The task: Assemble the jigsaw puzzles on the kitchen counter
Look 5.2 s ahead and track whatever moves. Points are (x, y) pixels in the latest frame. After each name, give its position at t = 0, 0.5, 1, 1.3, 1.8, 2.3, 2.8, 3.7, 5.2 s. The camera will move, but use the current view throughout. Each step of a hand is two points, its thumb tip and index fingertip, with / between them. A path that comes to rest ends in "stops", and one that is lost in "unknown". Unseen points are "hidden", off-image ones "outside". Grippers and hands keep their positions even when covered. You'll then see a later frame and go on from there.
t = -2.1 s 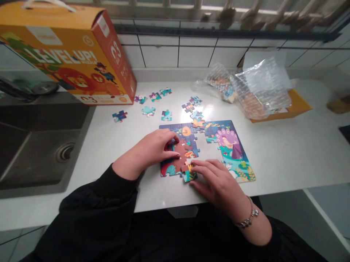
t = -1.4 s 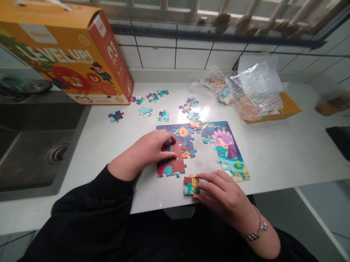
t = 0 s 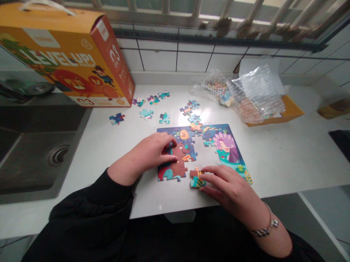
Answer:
puzzle piece with yellow leaves: (197, 178) (230, 151) hidden hidden hidden (221, 139) (221, 139) (222, 141) (193, 185)
orange and brown puzzle piece: (196, 127) (196, 127) (196, 127) (195, 128) (197, 141) (195, 157) (190, 167) stops
right hand: (203, 187)/(198, 178) (231, 156)/(231, 152) (207, 136)/(206, 131) (197, 132)/(196, 127) (198, 148)/(193, 140) (196, 163)/(192, 157) (191, 177)/(187, 171) (221, 149)/(218, 140) (197, 195)/(192, 188)

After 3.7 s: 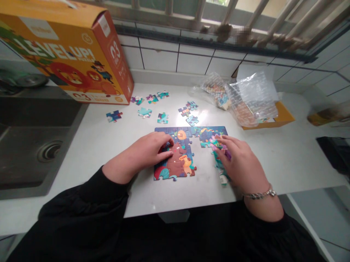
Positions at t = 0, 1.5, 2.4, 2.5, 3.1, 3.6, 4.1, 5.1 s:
puzzle piece with yellow leaves: (218, 143) (189, 185) (187, 186) (187, 186) (187, 185) (187, 182) (188, 174) (190, 174)
dark blue puzzle piece: (114, 116) (114, 116) (114, 116) (116, 117) (132, 122) (159, 144) (171, 147) (186, 137)
left hand: (171, 153)/(172, 148) (171, 153)/(172, 148) (156, 135)/(156, 134) (133, 122)/(134, 120) (133, 127)/(128, 124) (163, 141)/(161, 132) (170, 150)/(163, 145) (184, 137)/(186, 133)
right hand: (217, 150)/(214, 142) (192, 195)/(187, 188) (190, 195)/(187, 188) (191, 194)/(187, 188) (190, 193)/(187, 187) (191, 189)/(186, 185) (192, 182)/(189, 177) (194, 125)/(191, 125)

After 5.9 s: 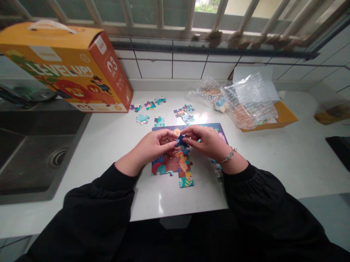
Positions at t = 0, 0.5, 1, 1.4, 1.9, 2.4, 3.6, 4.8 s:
dark blue puzzle piece: (182, 142) (193, 154) (197, 156) (199, 160) (198, 161) (199, 153) (194, 149) (193, 149)
left hand: (181, 144)/(178, 140) (171, 145)/(173, 146) (171, 146)/(172, 148) (172, 148)/(172, 148) stops
right hand: (184, 140)/(182, 136) (194, 153)/(191, 151) (194, 152)/(202, 152) (193, 157)/(205, 156) (195, 160)/(205, 155) (197, 149)/(193, 151) (192, 156)/(189, 147) (190, 154)/(189, 148)

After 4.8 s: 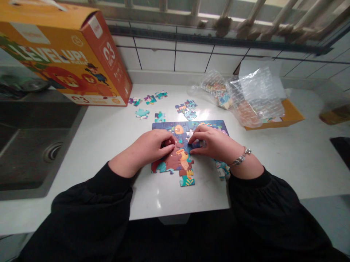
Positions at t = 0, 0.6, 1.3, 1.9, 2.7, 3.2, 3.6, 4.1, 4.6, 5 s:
light teal puzzle piece: (143, 114) (143, 114) (142, 114) (154, 112) (176, 130) (176, 132) (177, 131) (187, 139) (195, 152) (196, 153)
left hand: (173, 147)/(174, 146) (149, 118)/(140, 112) (148, 120)/(139, 113) (151, 115)/(151, 107) (171, 132)/(167, 128) (171, 136)/(172, 129) (172, 137)/(172, 129) (183, 144)/(182, 135) (177, 144)/(177, 141) (176, 144)/(177, 144)
right hand: (192, 152)/(190, 146) (191, 151)/(190, 146) (190, 142)/(191, 141) (191, 138)/(192, 139) (191, 138)/(191, 138) (191, 139)/(191, 138) (196, 132)/(195, 131) (186, 147)/(183, 136) (197, 162)/(192, 148) (198, 162)/(193, 149)

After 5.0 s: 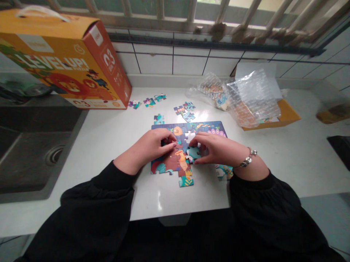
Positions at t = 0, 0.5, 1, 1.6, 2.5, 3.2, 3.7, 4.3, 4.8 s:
light teal puzzle piece: (194, 154) (199, 163) (199, 149) (207, 129) hidden hidden hidden hidden hidden
teal puzzle piece with orange and dark patches: (160, 98) (160, 98) (160, 98) (160, 98) (160, 98) (160, 98) (159, 100) (171, 96) (175, 139)
left hand: (175, 145)/(175, 145) (175, 145)/(175, 145) (172, 141)/(171, 142) (159, 129)/(159, 128) (186, 171)/(193, 157) (180, 171)/(186, 151) (176, 152)/(175, 144) (161, 135)/(161, 135) (168, 138)/(165, 137)
right hand: (196, 162)/(192, 150) (204, 172)/(200, 157) (200, 159)/(199, 146) (206, 133)/(207, 127) (187, 109)/(189, 102) (171, 104)/(172, 98) (161, 101)/(160, 92) (176, 94)/(172, 93) (189, 127)/(187, 128)

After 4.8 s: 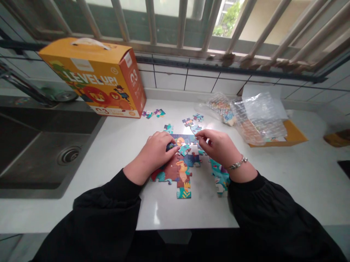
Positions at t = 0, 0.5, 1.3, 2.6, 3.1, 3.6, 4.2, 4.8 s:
teal puzzle piece with orange and dark patches: (184, 149) (182, 149) (182, 156) (195, 172) stops
left hand: (178, 148)/(174, 146) (182, 155)/(177, 150) (171, 151)/(184, 145) (174, 150)/(177, 149) stops
right hand: (199, 139)/(196, 140) (198, 147)/(189, 144) (195, 153)/(185, 147) (203, 178)/(195, 170) (201, 178)/(195, 169) (200, 172)/(197, 170) (202, 146)/(203, 148) (211, 151)/(209, 139)

